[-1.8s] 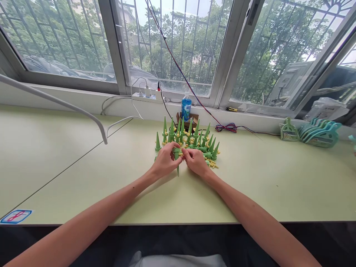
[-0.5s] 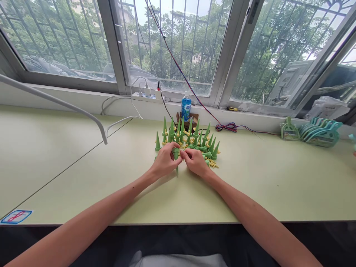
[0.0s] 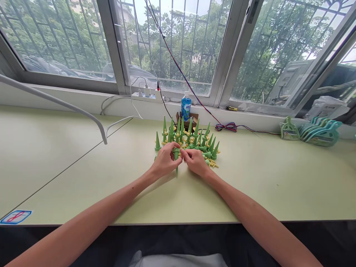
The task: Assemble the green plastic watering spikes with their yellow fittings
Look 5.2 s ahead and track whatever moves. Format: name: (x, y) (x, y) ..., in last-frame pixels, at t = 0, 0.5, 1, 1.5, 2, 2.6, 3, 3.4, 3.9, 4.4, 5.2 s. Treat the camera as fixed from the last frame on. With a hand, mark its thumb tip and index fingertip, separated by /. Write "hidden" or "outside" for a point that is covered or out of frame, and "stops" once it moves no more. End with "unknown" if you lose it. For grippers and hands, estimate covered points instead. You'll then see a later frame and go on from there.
left hand: (182, 156)/(181, 151) (182, 157)/(181, 151) (182, 156)/(181, 150) (182, 156)/(182, 151) (182, 150)/(184, 145) (185, 155)/(184, 151) (185, 155)/(186, 153) (184, 155)/(186, 155) (184, 155)/(184, 157) stops
right hand: (181, 150)/(187, 162) (182, 148)/(189, 161) (181, 150)/(186, 160) (182, 149)/(189, 161) (185, 145)/(191, 158) (187, 143)/(195, 157) (186, 144)/(194, 158) stops

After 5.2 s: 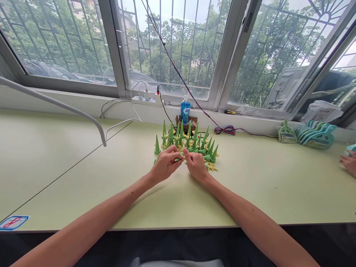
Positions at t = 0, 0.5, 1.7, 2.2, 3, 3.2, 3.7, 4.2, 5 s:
green plastic watering spike: (178, 159) (178, 159) (161, 150) (160, 151) (160, 143) stops
green plastic watering spike: hidden hidden (164, 164) (164, 164) (168, 165) (167, 161) (168, 162) (173, 160) (168, 145)
left hand: (183, 159)/(184, 163) (184, 159)/(183, 163) (166, 146)/(160, 151) (164, 143)/(155, 151) (174, 160)/(164, 160) (173, 166)/(165, 162) (172, 164)/(165, 166) (178, 161)/(173, 165) (174, 149)/(169, 152)
right hand: (184, 150)/(192, 163) (184, 150)/(192, 163) (185, 148)/(188, 165) (184, 149)/(188, 166) (184, 149)/(187, 166) (184, 149)/(186, 166) (183, 149)/(186, 166) (184, 149)/(186, 166) (172, 165)/(172, 162)

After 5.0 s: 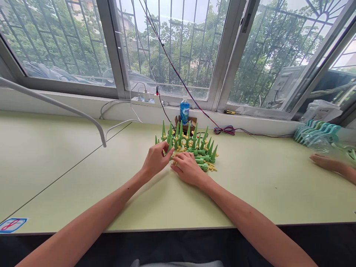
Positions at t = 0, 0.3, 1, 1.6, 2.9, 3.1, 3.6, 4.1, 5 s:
green plastic watering spike: (168, 145) (169, 146) (172, 148) (173, 149) (175, 152) stops
right hand: (172, 166)/(172, 162) (172, 169)/(172, 167) (171, 168)/(173, 167) (174, 165)/(175, 168) (177, 165)/(176, 168) (177, 165)/(176, 168) (176, 166)/(175, 168) (177, 165)/(175, 167) (179, 162)/(176, 164)

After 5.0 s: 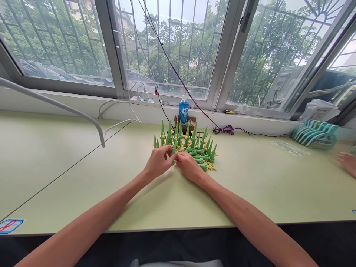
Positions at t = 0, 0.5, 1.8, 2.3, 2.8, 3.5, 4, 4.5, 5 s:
green plastic watering spike: (174, 152) (174, 156) (171, 150) (171, 151) (171, 150) (171, 149) (169, 147) stops
left hand: (177, 154)/(172, 157) (179, 154)/(173, 160) (176, 151)/(170, 155) (176, 149)/(171, 152) (175, 149)/(171, 152) (175, 149)/(170, 152) (174, 147)/(169, 150) stops

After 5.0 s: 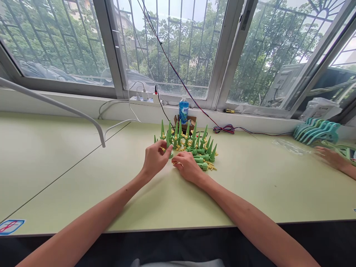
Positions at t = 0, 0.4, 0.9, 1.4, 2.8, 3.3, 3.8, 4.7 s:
green plastic watering spike: (169, 147) (168, 148) (171, 150) (171, 150) (171, 151) (171, 153) (172, 153) (173, 155)
right hand: (176, 164)/(172, 166) (177, 155)/(175, 156) (180, 153)/(177, 153) (179, 153)/(175, 155) (178, 154)/(175, 156) (177, 155)/(174, 157) (178, 154)/(175, 158) (180, 153)/(177, 154)

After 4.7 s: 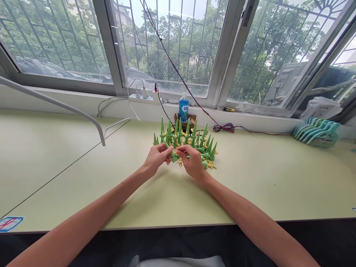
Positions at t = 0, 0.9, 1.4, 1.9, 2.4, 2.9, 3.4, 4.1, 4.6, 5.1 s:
green plastic watering spike: (172, 154) (171, 150) (171, 150) (173, 148) (175, 147) (176, 150) (177, 153) (178, 146) (175, 149) (178, 151)
small yellow valve fitting: (176, 151) (176, 151) (176, 152) (177, 153) (180, 150) (182, 147) (183, 148) (183, 146) (180, 151) (183, 148)
left hand: (177, 147)/(172, 152) (175, 148)/(169, 153) (175, 149)/(168, 154) (175, 151)/(171, 154) (176, 144)/(172, 148) (179, 146)/(176, 151) (179, 150)/(179, 149) (176, 144)/(174, 150) (175, 143)/(172, 150) (176, 146)/(179, 146)
right hand: (179, 151)/(177, 153) (177, 152)/(179, 159) (176, 155)/(179, 162) (177, 156)/(181, 164) (182, 149)/(184, 156) (182, 150)/(186, 158) (183, 149)/(187, 159) (183, 148)/(185, 156) (180, 151)/(186, 159) (183, 149)/(187, 160)

